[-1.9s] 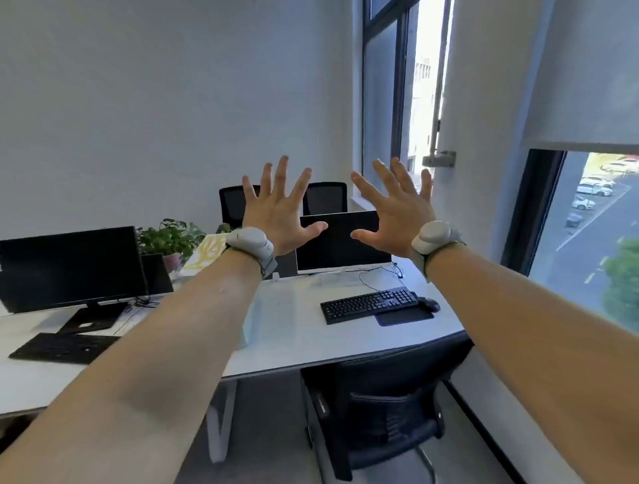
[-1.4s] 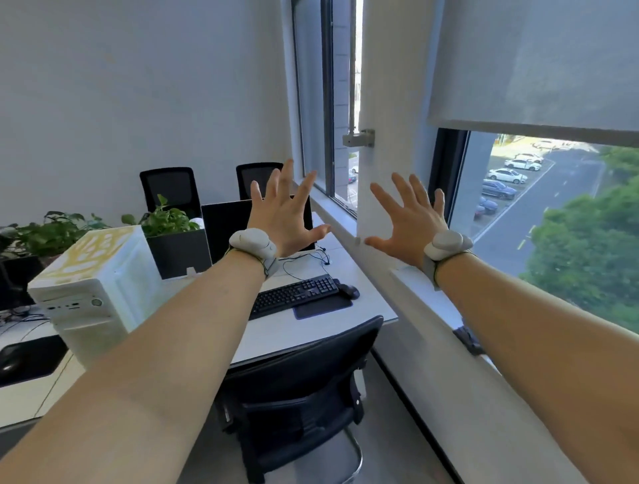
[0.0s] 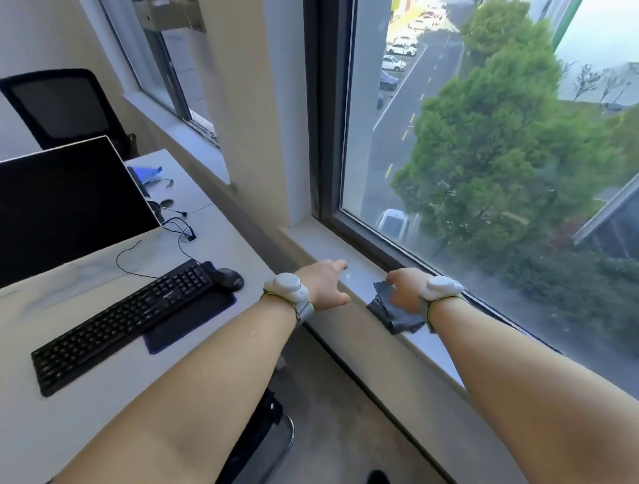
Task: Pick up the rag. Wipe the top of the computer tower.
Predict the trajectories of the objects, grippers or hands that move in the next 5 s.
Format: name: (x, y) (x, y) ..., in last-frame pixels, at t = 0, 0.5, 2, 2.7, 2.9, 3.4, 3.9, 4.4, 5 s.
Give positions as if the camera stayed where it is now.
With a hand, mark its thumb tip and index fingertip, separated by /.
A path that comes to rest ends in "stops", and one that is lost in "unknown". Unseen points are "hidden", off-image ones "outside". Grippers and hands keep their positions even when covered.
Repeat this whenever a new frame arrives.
dark gray rag: (391, 309) (387, 304) (302, 311) (149, 476) outside outside hidden hidden hidden
left hand: (347, 296)/(343, 265) (373, 312)/(363, 293) (266, 293)/(269, 301) outside outside unknown
right hand: (390, 288)/(389, 284) (408, 321)/(391, 313) (321, 287)/(321, 294) (87, 478)/outside outside unknown

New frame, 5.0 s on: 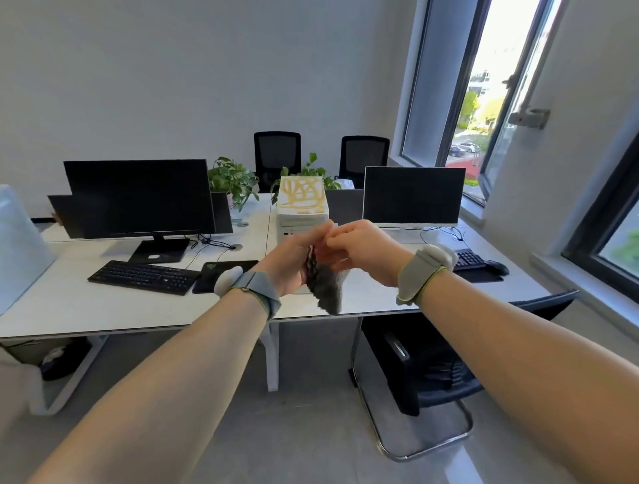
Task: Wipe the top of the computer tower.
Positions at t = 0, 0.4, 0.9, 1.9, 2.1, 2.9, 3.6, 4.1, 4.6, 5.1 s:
dark gray rag: (326, 281) (345, 256) (362, 252) (313, 225) (314, 226) (315, 211) (317, 208) (324, 217) (332, 219) (328, 225)
left hand: (334, 229)/(342, 243) (338, 222)/(347, 217) (365, 259)/(360, 235) (307, 219)/(315, 209) (300, 213)/(305, 208) (283, 216)/(283, 220) (276, 221)/(280, 215) (285, 214)/(287, 215) (283, 213)/(283, 216) (289, 211)/(280, 216)
right hand: (328, 247)/(322, 255) (366, 236)/(355, 242) (375, 249)/(369, 234) (309, 202)/(305, 202) (312, 209)/(311, 205) (319, 219)/(316, 216) (320, 205)/(314, 209) (322, 207)/(316, 211) (326, 203)/(325, 208) (319, 208)/(319, 216)

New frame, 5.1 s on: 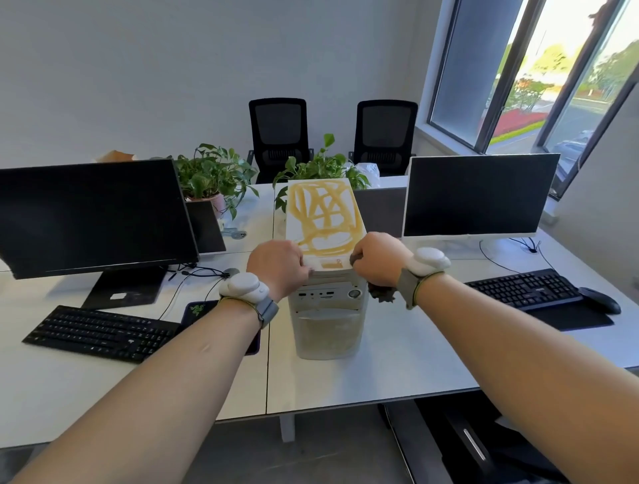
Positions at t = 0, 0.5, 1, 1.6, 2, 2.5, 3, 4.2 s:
dark gray rag: (377, 287) (373, 285) (360, 259) (365, 283) (349, 260) (348, 269) (339, 275) (291, 239)
left hand: (309, 264)/(293, 273) (303, 258)/(295, 256) (309, 260)/(293, 261) (290, 272)/(290, 278) (291, 276)/(291, 282) (294, 276)/(288, 282) (291, 281)/(305, 269) (283, 296)/(296, 275)
right hand: (361, 258)/(359, 267) (362, 256)/(354, 262) (362, 256)/(354, 263) (358, 254)/(354, 259) (351, 251)/(344, 254) (336, 237)/(341, 246) (323, 253)/(328, 259) (305, 240)/(288, 246)

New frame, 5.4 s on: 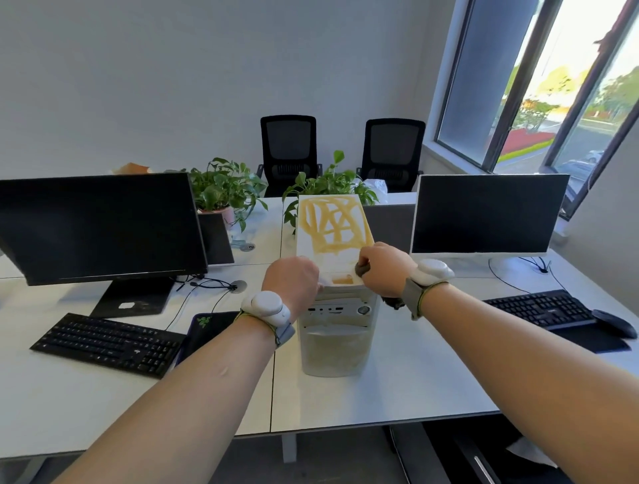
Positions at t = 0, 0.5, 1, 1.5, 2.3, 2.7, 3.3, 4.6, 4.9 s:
dark gray rag: (364, 271) (324, 266) (364, 259) (362, 256) (354, 279) (320, 268) (364, 267) (312, 246) (322, 260)
left hand: (321, 277)/(303, 280) (313, 274)/(302, 283) (318, 274)/(302, 281) (320, 277)/(303, 281) (298, 281)/(307, 285) (308, 280)/(296, 266) (302, 274)/(285, 256) (303, 269)/(294, 237) (304, 269)/(275, 266)
right hand: (370, 269)/(365, 269) (335, 275)/(330, 280) (374, 265)/(365, 271) (377, 262)/(364, 268) (364, 278)/(353, 287) (332, 271)/(325, 277) (375, 269)/(368, 279) (317, 249)/(308, 250) (329, 258)/(321, 265)

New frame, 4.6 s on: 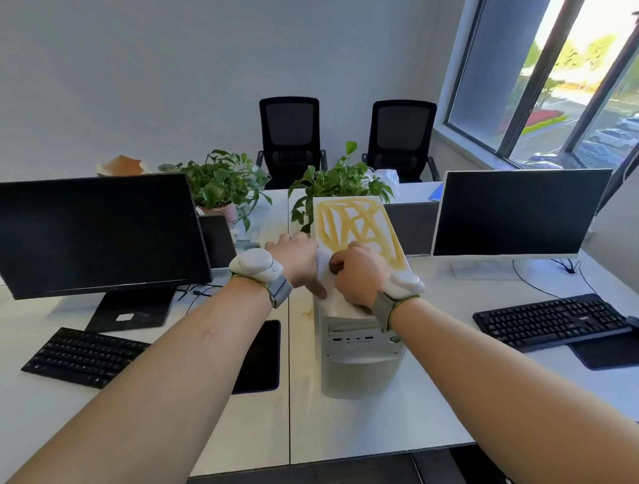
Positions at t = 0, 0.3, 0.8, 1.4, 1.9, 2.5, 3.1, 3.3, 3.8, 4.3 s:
dark gray rag: (336, 266) (350, 285) (338, 292) (365, 280) (401, 247) (393, 252) (397, 262) (373, 265) (376, 255) (377, 253)
left hand: (328, 295)/(314, 253) (329, 294)/(294, 289) (327, 293)/(289, 291) (345, 281)/(313, 261) (359, 294)/(333, 269) (356, 293)/(332, 273) (356, 297)/(330, 274) (357, 295)/(330, 274) (340, 293)/(307, 273) (337, 296)/(314, 267)
right hand: (344, 271)/(331, 271) (359, 283)/(349, 290) (335, 283)/(333, 292) (379, 282)/(361, 285) (415, 253)/(397, 254) (401, 252)/(394, 262) (407, 263)/(401, 275) (385, 269)/(376, 279) (384, 254)/(374, 259) (384, 257)/(377, 260)

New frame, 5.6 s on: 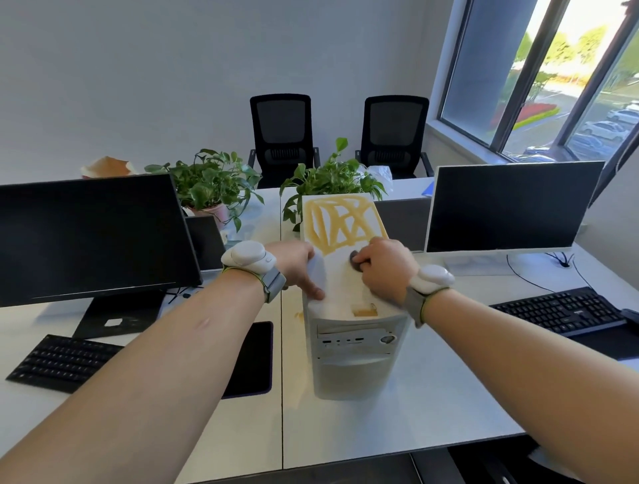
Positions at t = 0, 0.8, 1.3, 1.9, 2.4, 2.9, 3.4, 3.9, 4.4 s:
dark gray rag: (356, 261) (332, 254) (347, 273) (349, 264) (380, 265) (370, 243) (376, 263) (364, 268) (358, 251)
left hand: (324, 299)/(308, 262) (313, 295)/(307, 250) (291, 260)/(303, 255) (289, 260)/(299, 258) (326, 287)/(305, 253) stops
right hand: (368, 264)/(356, 269) (343, 258)/(334, 266) (335, 254)/(339, 257) (360, 264)/(351, 260) (391, 252)/(390, 260) (378, 240)/(378, 241) (384, 254)/(386, 261) (373, 260)/(375, 262) (366, 248)/(367, 250)

